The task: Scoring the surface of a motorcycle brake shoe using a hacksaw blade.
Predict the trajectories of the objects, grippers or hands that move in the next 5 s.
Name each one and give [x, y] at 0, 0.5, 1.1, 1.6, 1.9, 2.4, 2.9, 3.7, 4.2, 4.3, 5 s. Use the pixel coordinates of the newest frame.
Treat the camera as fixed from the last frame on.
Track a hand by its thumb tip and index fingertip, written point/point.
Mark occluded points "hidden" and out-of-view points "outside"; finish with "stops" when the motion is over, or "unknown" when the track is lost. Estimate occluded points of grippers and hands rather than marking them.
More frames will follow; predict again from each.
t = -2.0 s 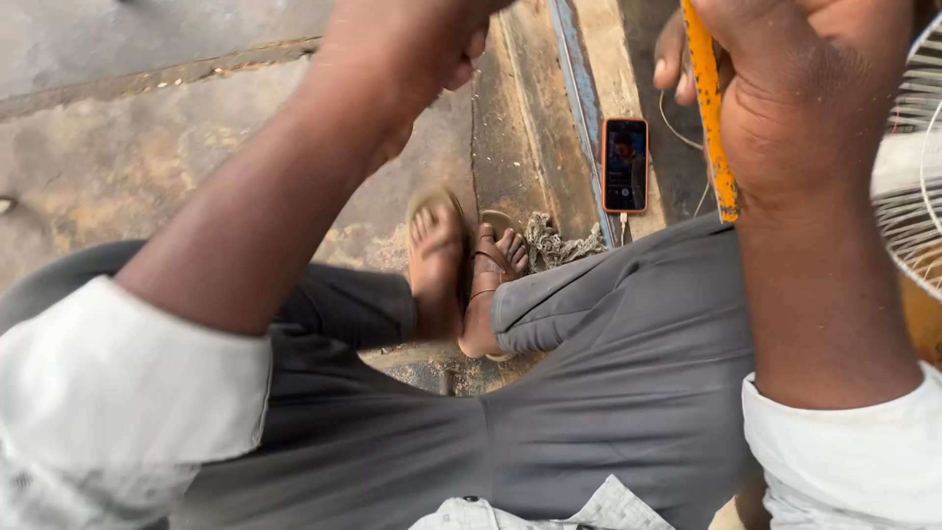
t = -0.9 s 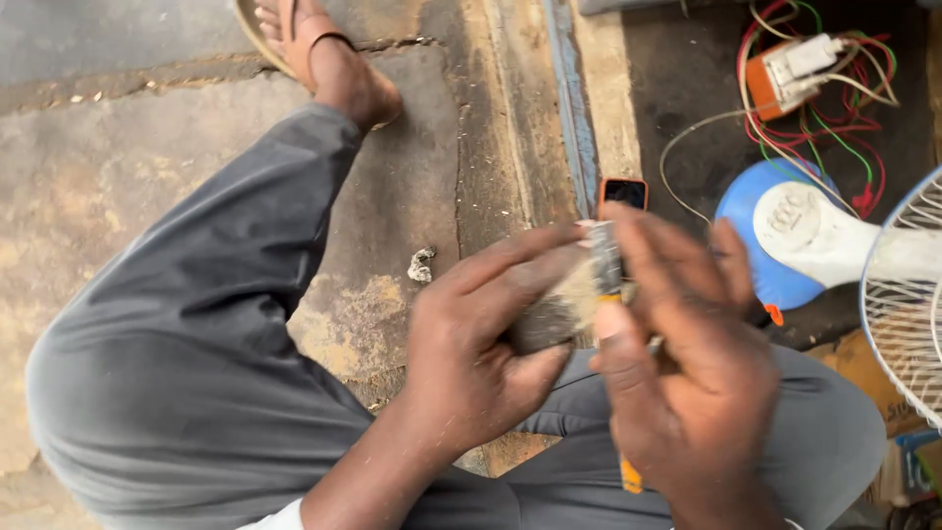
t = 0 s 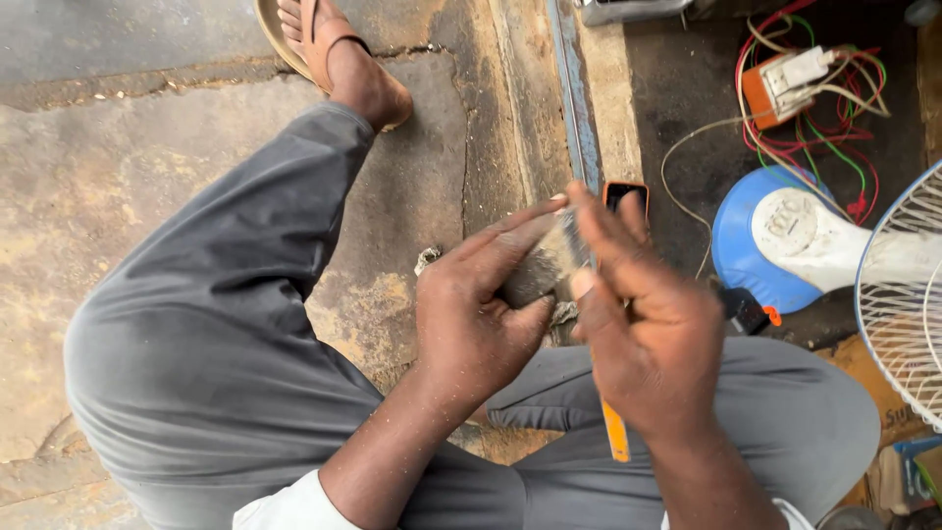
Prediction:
orange hacksaw blade: [595, 336] [606, 338] [605, 344] [599, 344] [614, 343] [613, 337] [612, 338] [600, 323] [603, 334] [595, 333] [595, 324]
right hand: [580, 277]/[586, 203] [593, 289]/[595, 212] [578, 280]/[578, 210] [576, 298]/[565, 230] [592, 295]/[572, 237] [582, 292]/[566, 228] [562, 276]/[562, 208] [576, 274]/[568, 211] [580, 277]/[566, 218] stops

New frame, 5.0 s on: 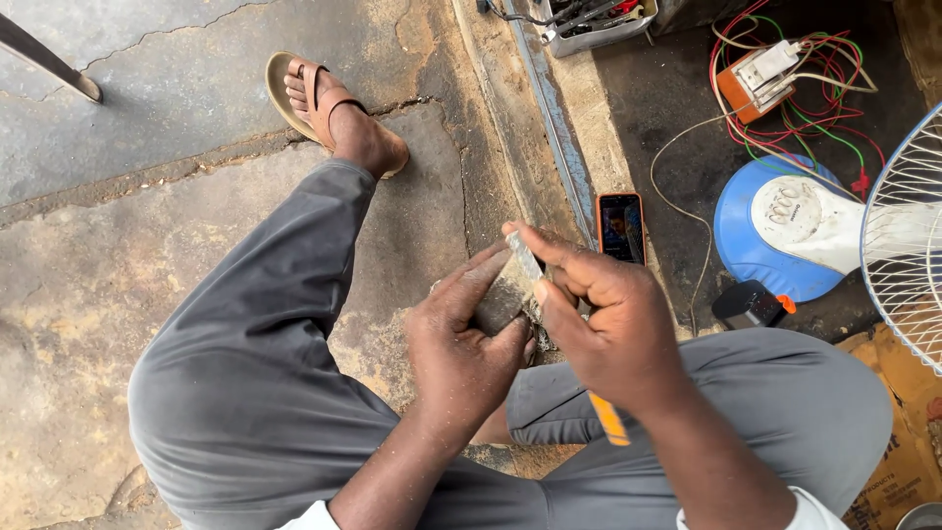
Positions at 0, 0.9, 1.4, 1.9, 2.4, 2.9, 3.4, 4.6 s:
orange hacksaw blade: [567, 339] [584, 343] [575, 335] [572, 329] [572, 330] [587, 334] [597, 346] [564, 342]
right hand: [542, 298]/[520, 238] [551, 300]/[524, 235] [557, 306]/[525, 241] [553, 296]/[528, 234] [551, 308]/[517, 246] [556, 296]/[533, 231] [558, 313]/[521, 257] [541, 296]/[520, 235]

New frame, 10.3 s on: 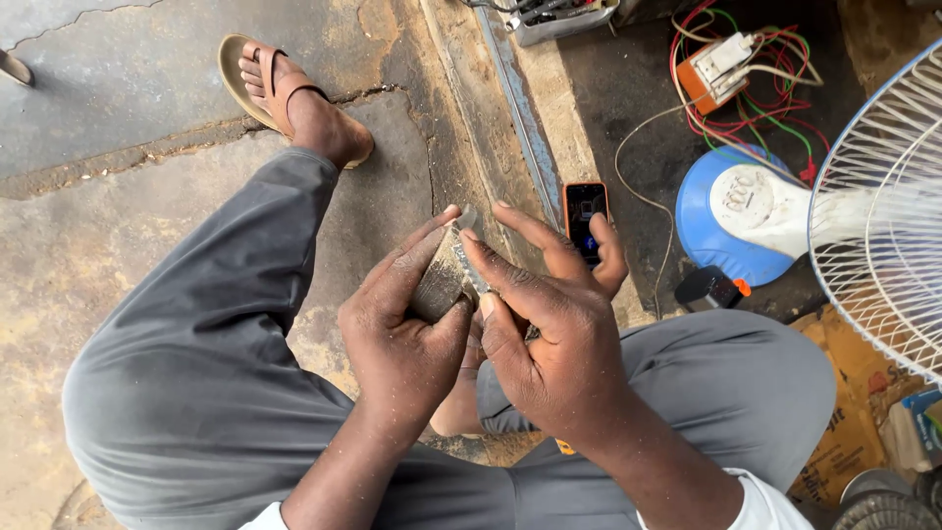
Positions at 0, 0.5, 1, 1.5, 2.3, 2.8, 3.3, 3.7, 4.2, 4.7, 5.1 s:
orange hacksaw blade: [509, 343] [635, 254] [675, 286] [690, 252] [737, 151] [484, 345] [495, 354] [509, 341] [514, 337] [537, 328] [712, 276]
motorcycle brake shoe: [443, 275] [444, 269] [416, 277] [414, 279] [409, 271] [421, 283] [431, 288] [448, 298] [456, 295] [455, 292] [432, 281]
left hand: [466, 299]/[455, 221] [455, 300]/[450, 218] [424, 307]/[422, 230] [434, 300]/[418, 230] [420, 302]/[415, 227] [432, 305]/[431, 230] [449, 309]/[442, 236] [457, 314]/[454, 243] [462, 314]/[463, 246] [459, 309]/[457, 245] [449, 301]/[439, 241]
right hand: [483, 299]/[462, 234] [623, 196]/[618, 171] [642, 271]/[624, 245] [636, 267]/[614, 216] [738, 111]/[749, 47] [469, 313]/[450, 232] [471, 312]/[449, 243] [484, 280]/[469, 224] [497, 281]/[483, 231] [533, 247]/[525, 200] [664, 237]/[634, 196]

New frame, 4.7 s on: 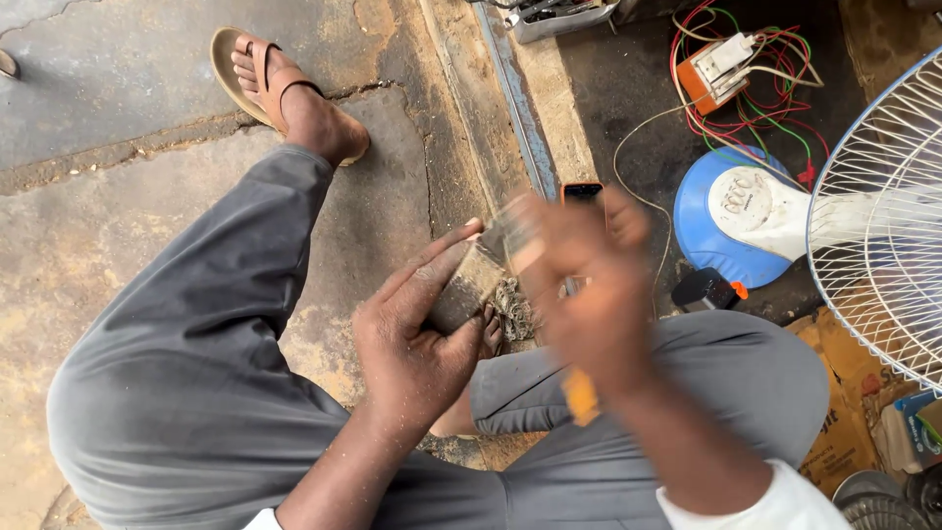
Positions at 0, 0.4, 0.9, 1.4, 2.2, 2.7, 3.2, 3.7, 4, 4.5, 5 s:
orange hacksaw blade: [548, 324] [713, 279] hidden hidden [598, 291] [543, 338] [543, 342] [535, 340] [545, 333] [522, 326] [389, 249]
motorcycle brake shoe: [468, 287] [445, 276] [437, 278] [438, 276] [443, 268] [473, 279] [480, 288] [473, 286] [483, 291] [464, 272] [312, 208]
left hand: [471, 304]/[472, 240] [461, 296]/[454, 237] [449, 296]/[441, 238] [453, 296]/[445, 239] [456, 292]/[449, 225] [485, 301]/[484, 230] [488, 306]/[489, 237] [485, 302]/[485, 235] [492, 314]/[492, 248] [471, 295]/[469, 228] [331, 232]/[320, 217]
right hand: [546, 244]/[538, 198] [666, 240]/[638, 199] [642, 262]/[623, 226] [642, 266]/[621, 229] [571, 250]/[564, 184] [511, 290]/[500, 240] [515, 292]/[498, 243] [507, 292]/[494, 246] [514, 286]/[498, 235] [498, 267]/[486, 218] [339, 193]/[318, 161]

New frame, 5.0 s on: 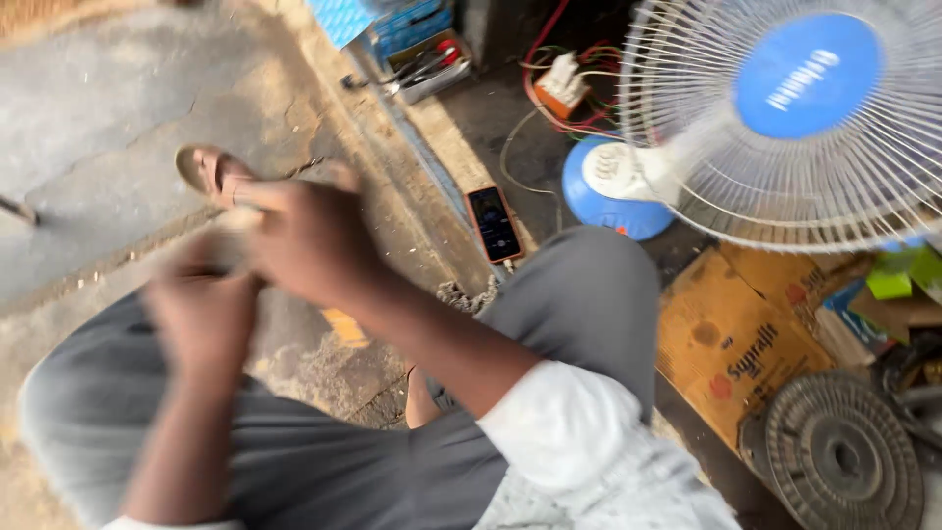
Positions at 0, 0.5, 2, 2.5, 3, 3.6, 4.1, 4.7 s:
orange hacksaw blade: [302, 277] [202, 243] [425, 350] [432, 346] [437, 339] [436, 341] [441, 348] [457, 338]
motorcycle brake shoe: [228, 243] [86, 193] [358, 274] [367, 278] [379, 278] [387, 280] [397, 274] [404, 283]
left hand: [250, 264]/[238, 251] [143, 221]/[131, 175] [371, 300]/[375, 214] [380, 311]/[388, 222] [387, 303]/[398, 221] [393, 299]/[396, 230] [406, 296]/[409, 229] [406, 311]/[420, 238]
right hand: [244, 228]/[220, 199] [130, 160]/[105, 120] [412, 284]/[401, 223] [417, 284]/[413, 225] [416, 281]/[416, 222] [421, 277]/[418, 223] [433, 279]/[429, 225] [425, 287]/[425, 233]

